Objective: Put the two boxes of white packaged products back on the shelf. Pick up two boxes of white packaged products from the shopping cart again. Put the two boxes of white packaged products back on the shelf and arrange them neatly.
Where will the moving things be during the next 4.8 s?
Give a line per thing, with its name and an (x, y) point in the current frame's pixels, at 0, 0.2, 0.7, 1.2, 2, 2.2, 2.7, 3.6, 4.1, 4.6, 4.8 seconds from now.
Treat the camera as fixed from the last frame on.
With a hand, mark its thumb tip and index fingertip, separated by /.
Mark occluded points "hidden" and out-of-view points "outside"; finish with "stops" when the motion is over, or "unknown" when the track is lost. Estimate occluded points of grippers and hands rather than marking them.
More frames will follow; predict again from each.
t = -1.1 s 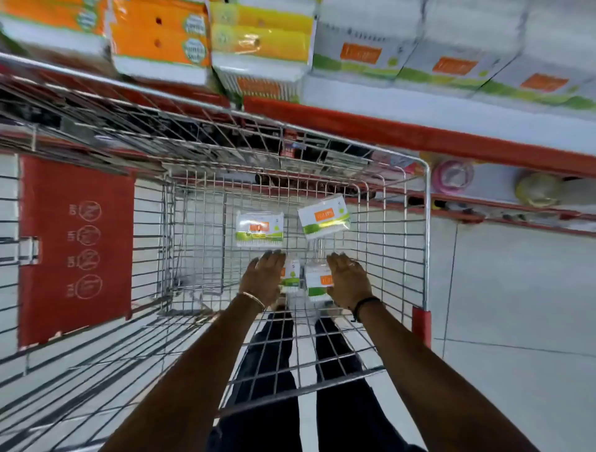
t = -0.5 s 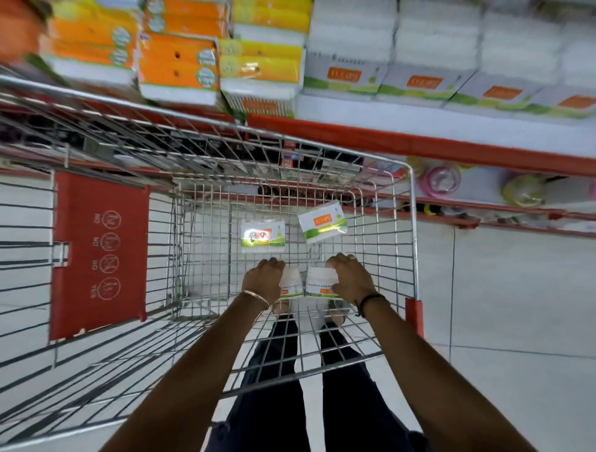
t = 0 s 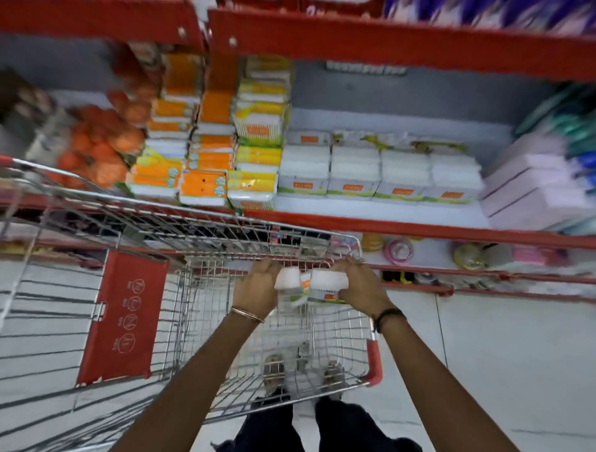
white pack with orange and green label: (287, 282) (301, 239) (311, 189) (305, 193) stops
white pack with orange and green label: (328, 285) (347, 242) (353, 192) stops
white pack with orange and green label: (258, 300) (258, 300) (258, 300) (258, 300) (258, 300) (261, 300) (266, 308) (361, 222) (435, 204) (415, 198) (419, 195)
white pack with orange and green label: (303, 287) (303, 287) (303, 287) (303, 287) (303, 287) (299, 289) (301, 300) (414, 222) (470, 197) (460, 201) (467, 200)
left hand: (272, 289)/(279, 268) (286, 250)/(295, 220) (297, 200)/(311, 171) (297, 207)/(307, 192) (258, 312)/(257, 280) (255, 312)/(254, 281) (255, 315)/(263, 292) (341, 229)/(354, 199) (410, 206)/(428, 184) (398, 202)/(415, 184) (425, 208)/(421, 195)
right hand: (339, 297)/(332, 269) (361, 255)/(353, 226) (374, 203)/(362, 177) (357, 206)/(353, 188) (304, 297)/(300, 268) (308, 297)/(301, 268) (313, 302)/(302, 284) (428, 232)/(418, 201) (480, 208)/(476, 180) (473, 209)/(462, 188) (482, 191)/(489, 189)

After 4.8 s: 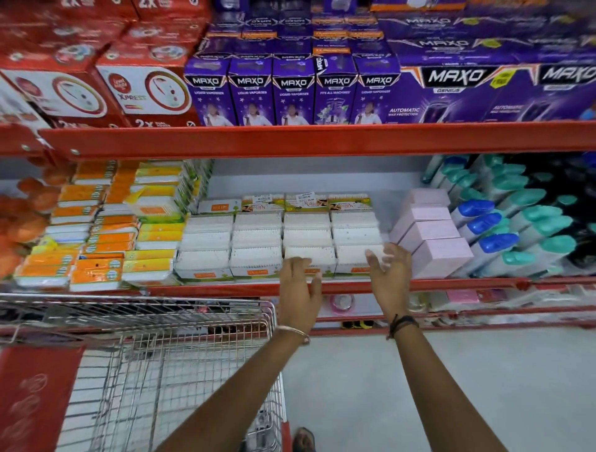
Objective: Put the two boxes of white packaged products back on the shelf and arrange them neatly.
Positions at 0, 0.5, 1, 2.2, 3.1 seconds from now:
left hand: (316, 273)/(311, 260) (296, 255)/(308, 269) (194, 284)/(213, 282) (213, 255)/(210, 231) (290, 262)/(286, 233)
right hand: (369, 250)/(379, 247) (374, 249)/(356, 257) (295, 263)/(279, 279) (236, 261)/(252, 237) (322, 252)/(338, 235)

